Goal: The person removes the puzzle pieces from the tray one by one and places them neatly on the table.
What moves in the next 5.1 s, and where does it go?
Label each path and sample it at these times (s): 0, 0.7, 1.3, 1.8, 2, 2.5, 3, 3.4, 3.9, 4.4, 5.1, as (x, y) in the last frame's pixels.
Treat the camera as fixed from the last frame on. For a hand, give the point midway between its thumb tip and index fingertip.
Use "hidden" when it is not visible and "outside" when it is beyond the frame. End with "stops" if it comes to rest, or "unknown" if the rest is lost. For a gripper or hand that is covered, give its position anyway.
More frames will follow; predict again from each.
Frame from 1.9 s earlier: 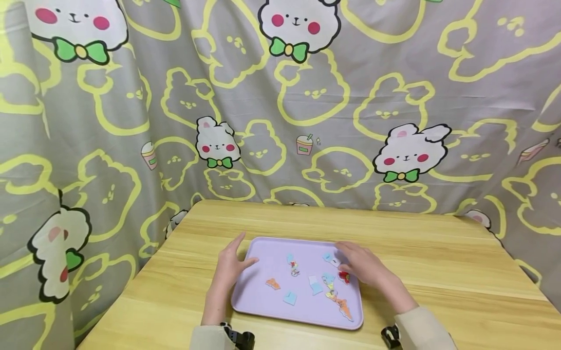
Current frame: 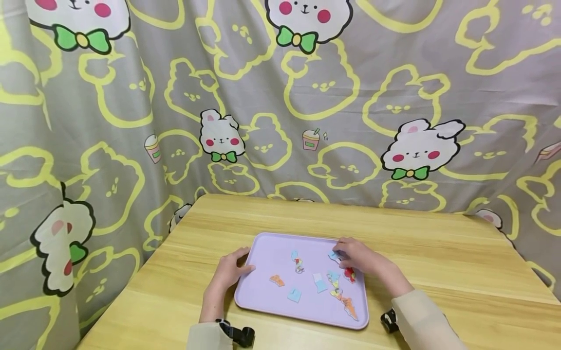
blue and white puzzle piece with dark mark: (336, 257) (331, 248) (336, 243) (350, 245) (356, 246) (373, 249) (374, 254) (374, 258) (376, 261) stops
right hand: (337, 261) (333, 252) (336, 248) (350, 250) (358, 251) (374, 254) (376, 259) (375, 263) (377, 267) (378, 269) (374, 262)

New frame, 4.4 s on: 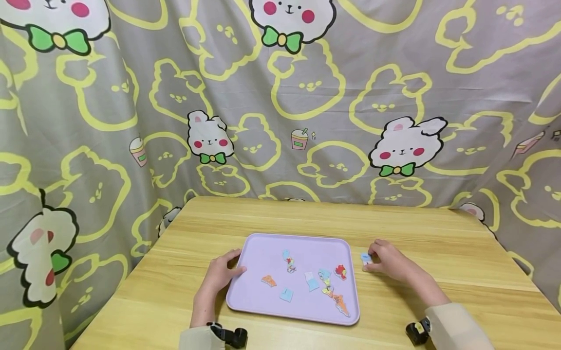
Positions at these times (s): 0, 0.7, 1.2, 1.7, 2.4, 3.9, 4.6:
red puzzle piece: (341, 271) (341, 271) (341, 271) (341, 271) (338, 268) (367, 250) (381, 252)
right hand: (367, 265) (364, 259) (349, 263) (342, 273) (340, 274) (367, 254) (382, 256)

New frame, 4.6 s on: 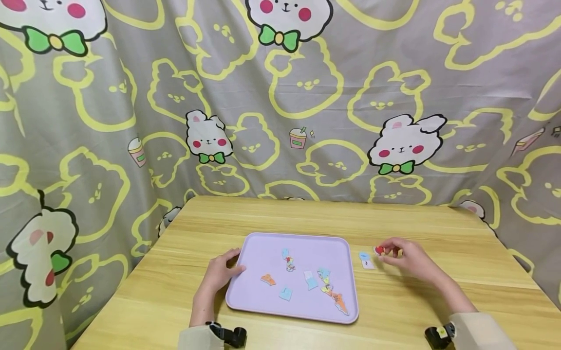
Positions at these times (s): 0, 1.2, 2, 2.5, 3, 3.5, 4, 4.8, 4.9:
long blue and yellow puzzle piece: (324, 280) (324, 280) (324, 280) (324, 280) (324, 280) (324, 280) (324, 279) (322, 267) (322, 264)
right hand: (381, 255) (387, 265) (385, 262) (360, 263) (332, 276) (325, 282) (326, 283) (323, 273) (323, 270)

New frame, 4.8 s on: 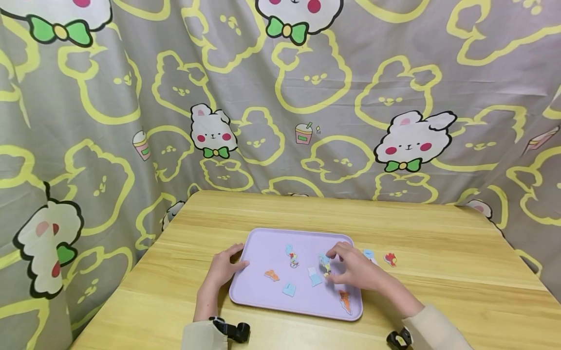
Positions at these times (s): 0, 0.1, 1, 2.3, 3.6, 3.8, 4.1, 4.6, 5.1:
long blue and yellow puzzle piece: (326, 264) (326, 262) (344, 250) (398, 252) (408, 261) stops
right hand: (328, 271) (327, 267) (345, 255) (399, 257) (411, 268) (410, 269) (410, 269) (408, 267) (382, 274)

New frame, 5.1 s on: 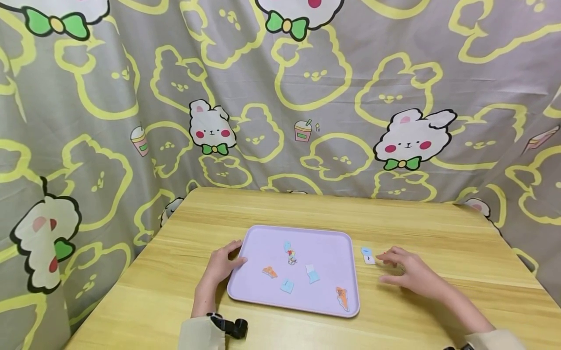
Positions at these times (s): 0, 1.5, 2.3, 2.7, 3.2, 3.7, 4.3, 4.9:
long orange puzzle piece: (343, 297) (344, 297) (340, 279) (343, 270) (361, 263) (386, 261) (410, 262) (426, 263)
right hand: (379, 272) (341, 305) (339, 281) (343, 274) (362, 268) (386, 265) (410, 263) (427, 263)

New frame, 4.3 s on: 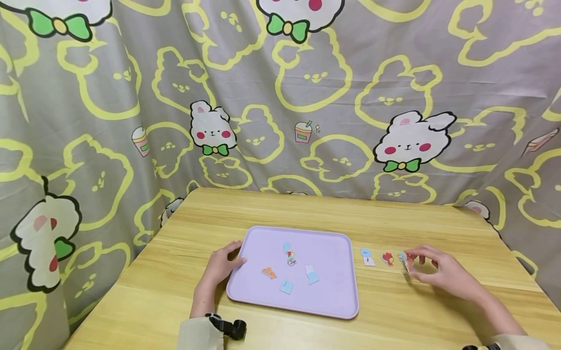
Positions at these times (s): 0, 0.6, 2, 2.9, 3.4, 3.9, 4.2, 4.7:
long orange puzzle piece: (409, 263) (425, 265) (426, 269) stops
right hand: (410, 264) (427, 265) (425, 271) (390, 264) (354, 265) (326, 269) (315, 271) (309, 278)

